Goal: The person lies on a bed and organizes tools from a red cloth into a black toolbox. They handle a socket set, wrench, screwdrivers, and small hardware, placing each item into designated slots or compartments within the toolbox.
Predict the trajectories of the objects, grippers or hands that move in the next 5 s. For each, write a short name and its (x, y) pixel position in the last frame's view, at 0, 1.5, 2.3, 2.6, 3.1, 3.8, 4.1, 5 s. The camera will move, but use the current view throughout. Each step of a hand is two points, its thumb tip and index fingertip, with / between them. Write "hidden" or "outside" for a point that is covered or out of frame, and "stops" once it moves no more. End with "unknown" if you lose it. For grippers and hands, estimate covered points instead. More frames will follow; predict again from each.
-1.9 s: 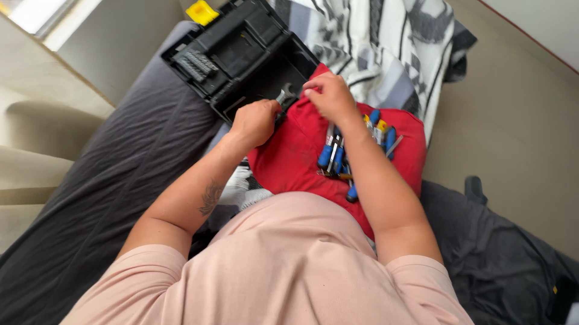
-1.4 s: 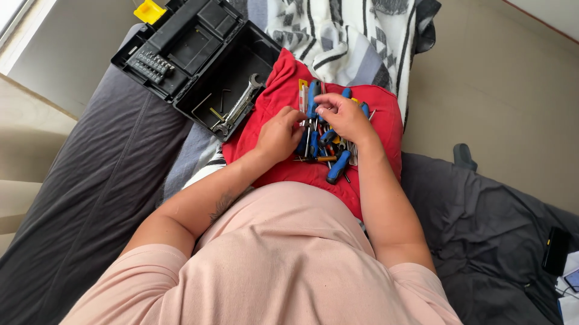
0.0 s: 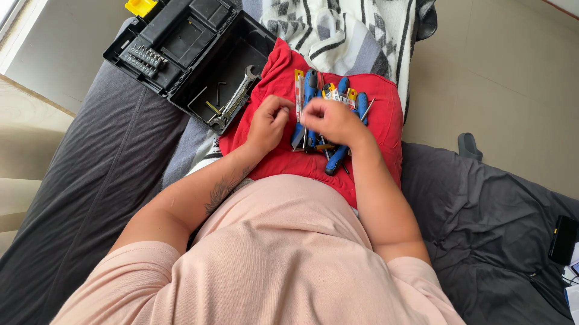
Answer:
thin silver hex key: hidden (270, 95) (209, 86) (205, 94) (198, 108) stops
silver hex key: hidden hidden hidden hidden hidden hidden (277, 118) (276, 106)
left hand: (285, 110)/(294, 106) (268, 104)/(263, 94) (206, 101)/(199, 89) (218, 99)/(212, 89) (283, 117)/(286, 110) (278, 113)/(283, 107) (274, 110)/(277, 103) (273, 112)/(274, 103)
right hand: (303, 121)/(304, 123) (271, 83)/(276, 83) (220, 84)/(221, 78) (239, 76)/(234, 65) (295, 154)/(294, 146) (287, 152)/(291, 147) (278, 112)/(281, 106) (278, 112)/(277, 101)

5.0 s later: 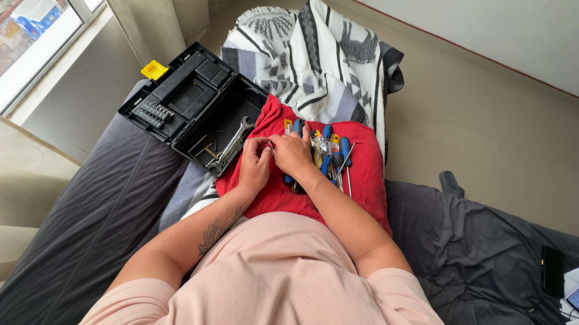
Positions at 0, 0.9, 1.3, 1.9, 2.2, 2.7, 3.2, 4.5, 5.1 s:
silver hex key: (271, 145) (271, 147) (270, 143) (268, 143) (250, 137) (217, 140) hidden (202, 152) (202, 152)
left hand: (269, 150)/(270, 143) (263, 155)/(269, 143) (264, 155)/(268, 143) (269, 150)/(268, 141) (254, 142)/(253, 136) (203, 130)/(205, 125) (225, 139)/(227, 134) (307, 196)/(305, 185) (310, 194)/(314, 173)
right hand: (274, 150)/(272, 141) (272, 155)/(272, 140) (273, 141)/(276, 135) (273, 141)/(268, 138) (258, 137)/(258, 134) (222, 136)/(221, 134) (240, 131)/(236, 127) (357, 167)/(343, 163) (318, 176)/(332, 157)

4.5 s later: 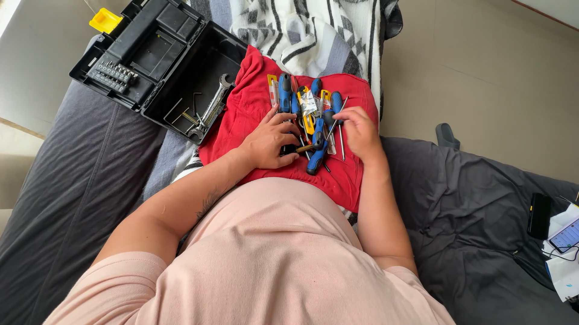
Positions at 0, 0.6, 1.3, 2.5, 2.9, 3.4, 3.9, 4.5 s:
small clear plastic packet with label: (308, 103) (308, 103) (312, 99) (290, 106) (280, 98) (269, 99) (258, 99) (207, 74)
left hand: (296, 156)/(294, 145) (300, 155)/(304, 132) (293, 127)/(291, 103) (283, 117)/(282, 106) (272, 106)/(268, 94) (262, 108)/(250, 85) (255, 99)/(249, 86) (199, 78)/(186, 71)
right hand: (349, 123)/(334, 120) (308, 135)/(322, 113) (316, 98)/(316, 95) (290, 111)/(295, 93) (276, 105)/(278, 99) (264, 103)/(267, 95) (262, 104)/(260, 98) (214, 82)/(213, 69)

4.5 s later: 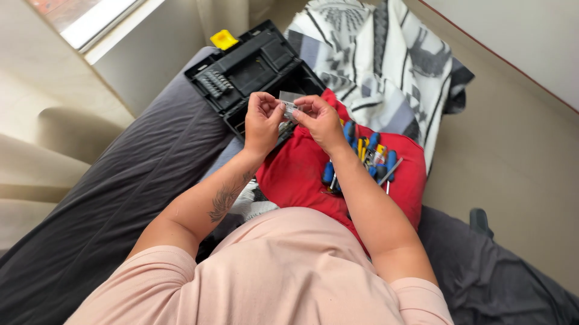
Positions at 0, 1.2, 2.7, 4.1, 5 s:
small clear plastic packet with label: (289, 105) (241, 77) (245, 81) stops
left hand: (282, 106)/(273, 98) (234, 92)/(221, 70) (333, 150)/(341, 141) (318, 149)/(316, 136) (325, 149)/(315, 136)
right hand: (293, 113)/(295, 102) (257, 75)/(249, 77) (364, 148)/(360, 141) (321, 143)/(322, 135) (327, 135)/(326, 130)

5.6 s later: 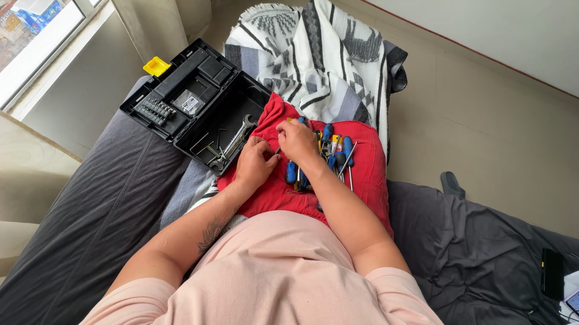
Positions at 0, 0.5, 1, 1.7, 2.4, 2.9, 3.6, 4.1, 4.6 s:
black hex key: (276, 152) hidden hidden hidden hidden (218, 134) stops
left hand: (278, 158)/(271, 154) (227, 138)/(226, 131) (214, 148)/(217, 139) (215, 149)/(220, 149) (217, 145)/(217, 143) (252, 146)/(255, 139) (274, 154)/(280, 145) (283, 163)/(287, 152) (279, 161)/(284, 151)
right hand: (281, 136)/(279, 132) (252, 117)/(250, 112) (225, 137)/(220, 131) (230, 133)/(226, 130) (234, 137)/(230, 135) (258, 134)/(254, 132) (301, 150)/(290, 146) (310, 152)/(300, 149) (304, 155)/(294, 154)

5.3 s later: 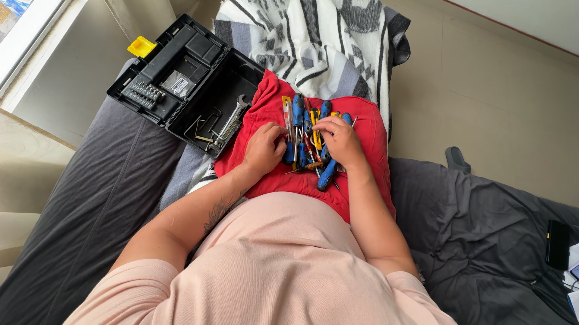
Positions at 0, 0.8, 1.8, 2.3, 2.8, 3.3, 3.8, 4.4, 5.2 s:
left hand: (282, 141)/(287, 134) (300, 157)/(299, 153) (296, 147)/(297, 146) (300, 154)/(306, 144) (295, 153)/(295, 145) (295, 151)/(294, 145) (299, 152)/(297, 146) (316, 151)/(311, 149) (311, 147)/(308, 145)
right hand: (322, 130)/(311, 130) (317, 155)/(321, 149) (321, 151)/(325, 149) (313, 140)/(307, 134) (307, 132)/(302, 128) (300, 131)/(301, 126) (326, 121)/(326, 120) (334, 149)/(334, 142) (337, 173)/(328, 164)

